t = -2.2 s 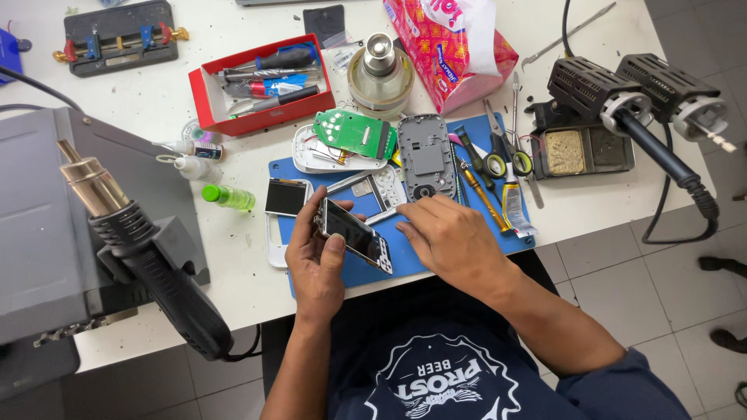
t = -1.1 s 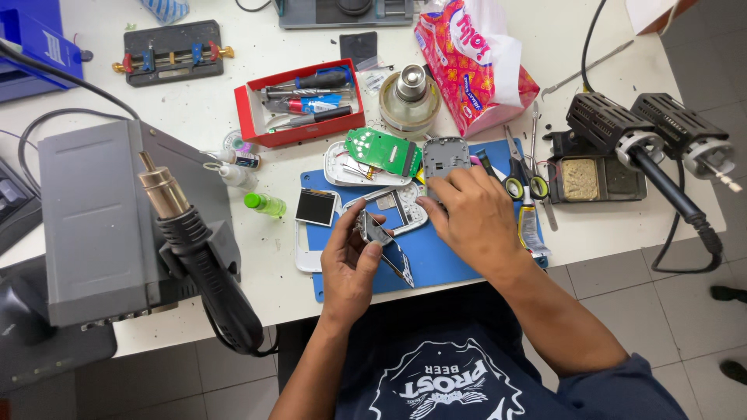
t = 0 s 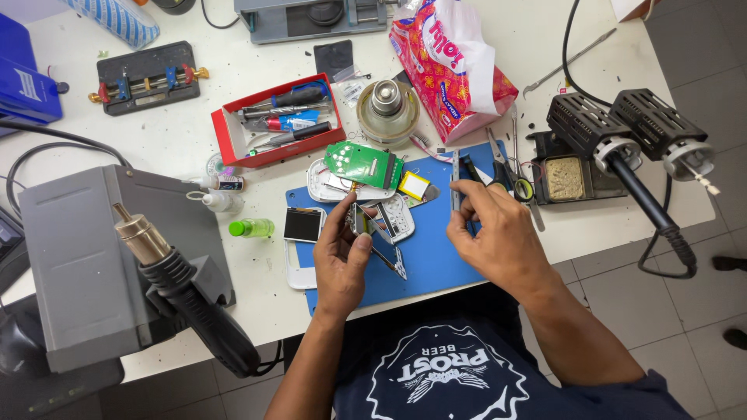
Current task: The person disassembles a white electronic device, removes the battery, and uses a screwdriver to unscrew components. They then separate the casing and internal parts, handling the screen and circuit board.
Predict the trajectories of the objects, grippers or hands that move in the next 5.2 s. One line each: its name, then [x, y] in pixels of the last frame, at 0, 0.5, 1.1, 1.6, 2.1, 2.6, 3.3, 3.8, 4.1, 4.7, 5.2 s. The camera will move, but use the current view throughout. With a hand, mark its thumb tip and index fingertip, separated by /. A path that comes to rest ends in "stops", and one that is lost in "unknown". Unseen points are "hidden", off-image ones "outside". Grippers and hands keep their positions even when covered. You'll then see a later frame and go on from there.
screen and keypad circuit board assembly: [379, 241] [374, 237] [368, 239] [355, 244] [339, 252] [331, 253] [323, 259] [360, 256] [364, 247] [416, 248] [426, 248]
gray plastic back casing: [455, 184] [426, 190] [433, 183] [428, 204] stops
green circuit board with white casing: [357, 170] [357, 170] [357, 170] [357, 170] [355, 171] [355, 169] [358, 142] [347, 168] stops
left hand: [365, 239]/[353, 196] [363, 237]/[351, 194] [356, 238]/[345, 195] [339, 245]/[327, 203] [324, 254]/[312, 214] [317, 257]/[305, 216] [308, 263]/[296, 221] [344, 256]/[334, 213] [348, 247]/[339, 205] [404, 243]/[399, 199] [416, 245]/[410, 201]
right hand: [460, 214]/[451, 188] [418, 226]/[407, 201] [415, 218]/[409, 195] [386, 202]/[393, 167] [375, 205]/[366, 151] [377, 199]/[374, 163] [379, 178]/[381, 135] [371, 204]/[370, 165] [425, 171]/[418, 151] [480, 226]/[473, 211] [466, 238]/[456, 216]

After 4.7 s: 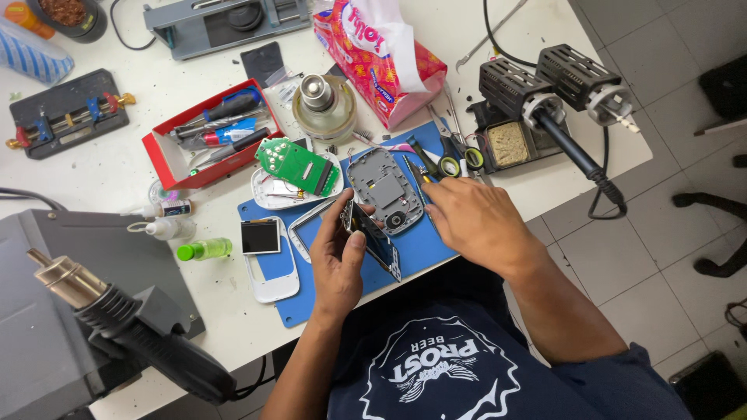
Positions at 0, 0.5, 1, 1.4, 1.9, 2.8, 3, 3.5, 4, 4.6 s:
screen and keypad circuit board assembly: [373, 239] [384, 237] [371, 238] [367, 241] [319, 248] [318, 250] [295, 257] [279, 265] [325, 252] [325, 258]
gray plastic back casing: [384, 190] [384, 190] [384, 190] [384, 190] [384, 190] [367, 186] [351, 211] [361, 209] [403, 169] [396, 175]
left hand: [359, 236]/[349, 194] [372, 237]/[360, 194] [353, 239]/[342, 194] [352, 242]/[340, 197] [297, 256]/[284, 210] [296, 257]/[284, 212] [263, 268]/[259, 219] [244, 273]/[247, 222] [295, 252]/[303, 208] [298, 257]/[304, 214]
right hand: [433, 206]/[426, 192] [421, 221]/[409, 200] [437, 217]/[425, 199] [443, 220]/[431, 203] [425, 223]/[416, 196] [378, 234]/[377, 170] [369, 254]/[356, 195] [379, 247]/[372, 196] [393, 208]/[397, 173] [371, 191]/[364, 191]

